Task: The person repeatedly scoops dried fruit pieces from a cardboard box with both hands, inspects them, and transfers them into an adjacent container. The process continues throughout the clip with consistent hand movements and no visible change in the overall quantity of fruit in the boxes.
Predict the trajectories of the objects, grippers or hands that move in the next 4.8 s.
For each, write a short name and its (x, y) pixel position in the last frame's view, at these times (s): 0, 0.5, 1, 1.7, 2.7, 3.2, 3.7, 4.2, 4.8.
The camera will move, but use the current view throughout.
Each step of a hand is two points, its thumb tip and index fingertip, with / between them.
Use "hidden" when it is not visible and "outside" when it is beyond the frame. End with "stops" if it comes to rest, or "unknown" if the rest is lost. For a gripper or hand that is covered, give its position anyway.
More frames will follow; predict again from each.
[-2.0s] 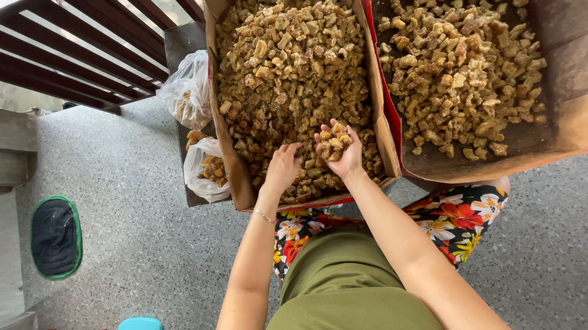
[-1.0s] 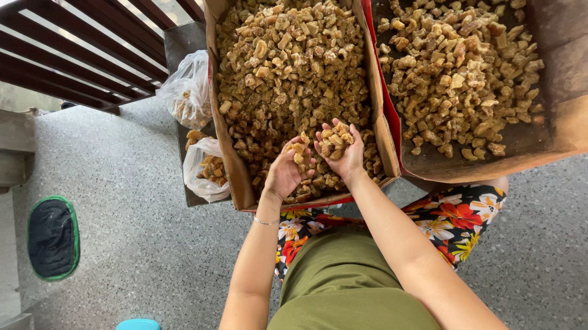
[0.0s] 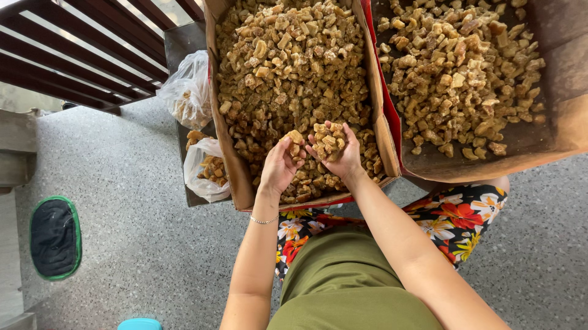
handful of dried fruit pieces: (328, 141) (328, 139) (329, 140) (329, 142) (328, 143) (415, 71) hidden hidden hidden
left hand: (286, 139)/(296, 139) (333, 152)/(327, 153) (346, 159)/(337, 161) (307, 142)/(309, 134) (300, 155)/(289, 145) (317, 194)/(308, 160) (311, 194)/(308, 161) (309, 149)/(310, 145) (303, 125)/(314, 122)
right hand: (345, 124)/(327, 123) (344, 126)/(324, 125) (345, 126)/(327, 124) (346, 126)/(328, 122) (344, 124)/(326, 124) (447, 56)/(417, 44) outside/(462, 7) (339, 125)/(324, 127) (341, 119)/(313, 124)

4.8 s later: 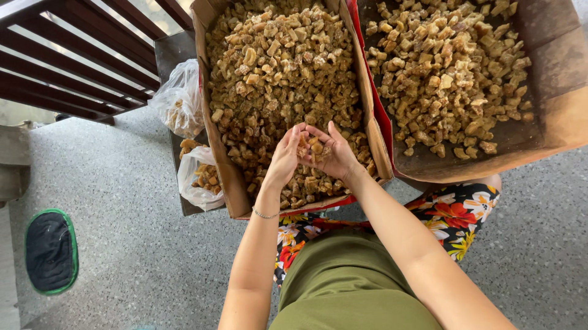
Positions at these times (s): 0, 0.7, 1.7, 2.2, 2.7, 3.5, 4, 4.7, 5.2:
handful of dried fruit pieces: (314, 150) (327, 142) (347, 127) (339, 128) (316, 143) (318, 144) (323, 144) (308, 154) (308, 152)
left hand: (295, 129)/(306, 125) (310, 141)/(308, 130) (333, 183)/(335, 168) (271, 177)/(267, 160) (313, 149)/(304, 134) (295, 129)/(299, 120) (324, 155)/(317, 135) (292, 135)/(296, 132) (297, 138)/(292, 133)
right hand: (332, 121)/(305, 127) (328, 129)/(317, 126) (361, 110)/(350, 110) (353, 112)/(340, 110) (333, 127)/(312, 127) (333, 127)/(309, 122) (332, 126)/(306, 126) (316, 133)/(298, 140) (310, 138)/(305, 138)

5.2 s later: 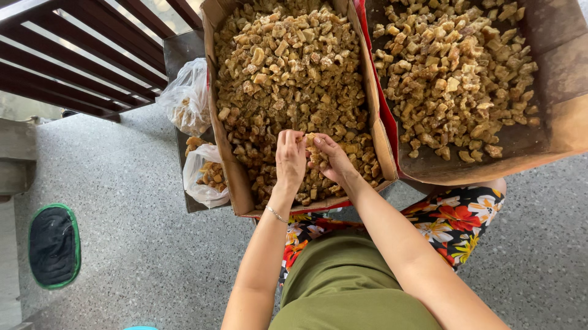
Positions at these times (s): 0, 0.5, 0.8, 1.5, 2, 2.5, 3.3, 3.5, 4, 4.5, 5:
handful of dried fruit pieces: (314, 152) (319, 152) (317, 150) (313, 153) (315, 153) (325, 150) (444, 37) hidden hidden hidden hidden
left hand: (303, 137)/(298, 133) (307, 137)/(311, 132) (290, 132)/(299, 132) (303, 140)/(302, 138) (292, 138)/(294, 135) (319, 148)/(323, 130) (298, 199)/(280, 166) (298, 198)/(285, 164) (299, 190)/(293, 169) (297, 135)/(305, 132) (314, 153)/(308, 142)
right hand: (317, 138)/(311, 138) (323, 135)/(313, 137) (324, 133)/(313, 140) (314, 142)/(309, 141) (319, 140)/(311, 136) (347, 126)/(316, 128) (502, 26)/(463, 36) outside/(493, 10) (337, 130)/(332, 131) (341, 127)/(318, 128) (327, 133)/(311, 129)

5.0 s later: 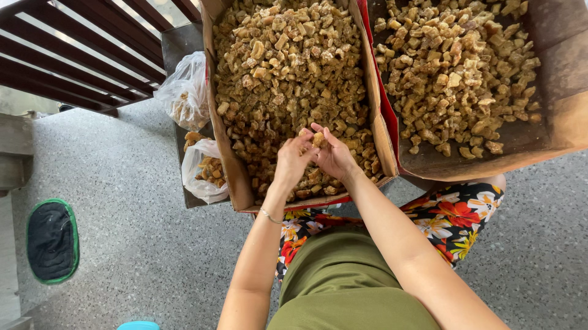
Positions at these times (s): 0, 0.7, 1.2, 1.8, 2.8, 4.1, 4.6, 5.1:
handful of dried fruit pieces: (316, 141) (315, 144) (330, 142) (320, 147) (323, 147) (330, 138) stops
left hand: (315, 148)/(308, 137) (310, 146)/(314, 154) (323, 153)/(323, 150) (308, 127)/(314, 120) (282, 119)/(294, 112) (290, 158)/(288, 146) (308, 138)/(309, 125) (315, 138)/(315, 118)
right hand: (328, 128)/(311, 125) (324, 133)/(314, 122) (342, 126)/(328, 119) (345, 123)/(312, 126) (332, 124)/(313, 125) (339, 128)/(327, 115) (345, 121)/(319, 118) (355, 121)/(318, 122)

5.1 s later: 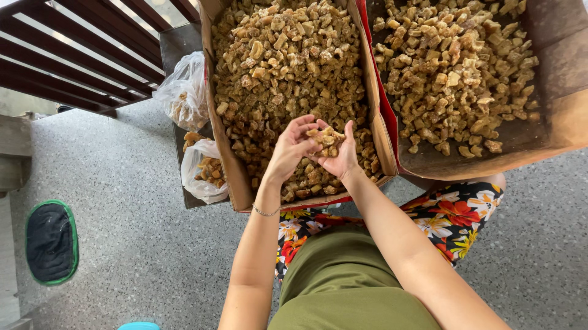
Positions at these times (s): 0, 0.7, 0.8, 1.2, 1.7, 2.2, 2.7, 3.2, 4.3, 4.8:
handful of dried fruit pieces: (326, 141) (326, 145) (327, 143) (326, 139) (328, 141) (333, 143) (356, 128) (461, 7) hidden hidden
left hand: (314, 138)/(314, 118) (315, 135)/(316, 114) (320, 141)/(319, 125) (341, 164)/(334, 152) (316, 143)/(316, 134) (324, 139)/(325, 127) (280, 149)/(278, 144) (289, 150)/(285, 145) (263, 46)/(247, 41) (275, 60)/(263, 50)
right hand: (353, 121)/(317, 122) (350, 120)/(315, 122) (351, 121)/(318, 123) (350, 120)/(323, 123) (350, 121)/(324, 122) (351, 122)/(321, 122) (373, 105)/(358, 108) outside (307, 48)/(322, 24) (289, 62)/(303, 47)

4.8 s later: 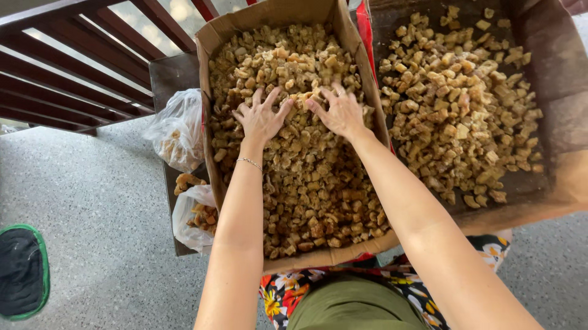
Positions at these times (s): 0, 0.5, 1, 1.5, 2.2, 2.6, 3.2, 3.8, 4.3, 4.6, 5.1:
handful of dried fruit pieces: hidden hidden hidden hidden hidden (358, 180) (341, 188) (338, 187) (341, 188) (350, 188) (363, 191)
left hand: (292, 102)/(278, 89) (302, 166)/(296, 146) (259, 147)/(252, 130) (281, 150)/(263, 139) (315, 189)/(303, 169) (319, 185)/(319, 168) (320, 188)/(321, 177) (325, 185)/(327, 185) (333, 192)/(328, 184) (306, 180)/(304, 169) (307, 183)/(305, 175)
right hand: (307, 106)/(319, 89) (305, 179)/(313, 153) (342, 170)/(342, 144) (312, 149)/(323, 122) (339, 177)/(339, 158) (374, 162)/(365, 156) (368, 173)/(343, 165) (363, 174)/(339, 165) (370, 172)/(337, 167) (376, 171)/(349, 166) (379, 173)/(366, 167)

